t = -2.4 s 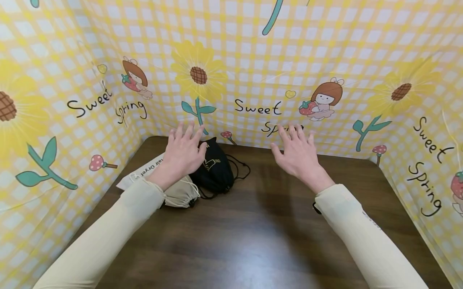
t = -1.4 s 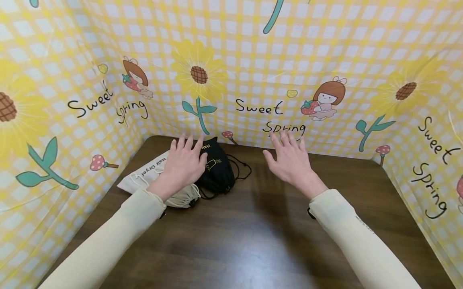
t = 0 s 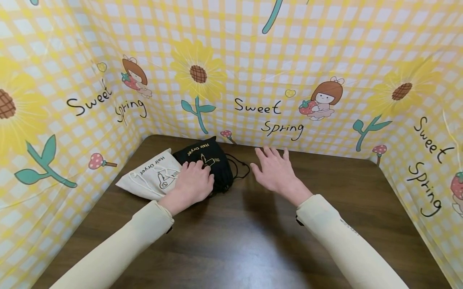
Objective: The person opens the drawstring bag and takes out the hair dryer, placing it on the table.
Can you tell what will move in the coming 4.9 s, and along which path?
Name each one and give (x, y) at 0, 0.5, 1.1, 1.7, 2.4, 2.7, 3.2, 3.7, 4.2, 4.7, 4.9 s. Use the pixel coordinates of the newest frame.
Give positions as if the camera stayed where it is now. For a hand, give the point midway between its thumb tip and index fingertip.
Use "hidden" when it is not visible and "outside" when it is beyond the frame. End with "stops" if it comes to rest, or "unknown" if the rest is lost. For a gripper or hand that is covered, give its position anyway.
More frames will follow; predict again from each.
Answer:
black drawstring hair dryer bag: (209, 163) (209, 163) (209, 163) (209, 163) (209, 163) (208, 163) (209, 164) (211, 165) (214, 166) (217, 167) (218, 168)
left hand: (203, 172) (206, 176) (206, 180) (209, 185) (211, 188) (211, 189) (211, 191) (215, 193) (217, 194) (220, 196) (221, 196)
right hand: (245, 156) (240, 160) (238, 165) (235, 169) (233, 174) (232, 175) (231, 177) (232, 177) stops

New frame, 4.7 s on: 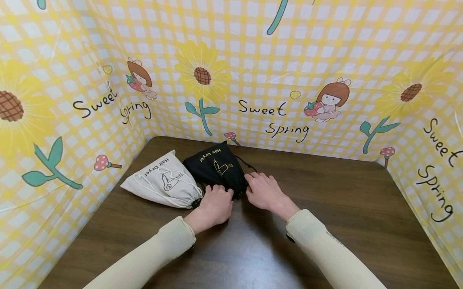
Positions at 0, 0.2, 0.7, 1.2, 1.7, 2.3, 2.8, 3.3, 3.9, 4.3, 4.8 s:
black drawstring hair dryer bag: (221, 169) (222, 170) (224, 171) (225, 171) (226, 173) (228, 174) (229, 175) (231, 177) stops
left hand: (224, 198) (225, 198) (228, 200) (229, 201) (231, 203) (232, 204) (234, 206) (236, 208) (237, 211) (235, 208) (228, 212)
right hand: (238, 181) (239, 181) (240, 181) (241, 183) (245, 188) (247, 191) (248, 192) (251, 193) (252, 194) stops

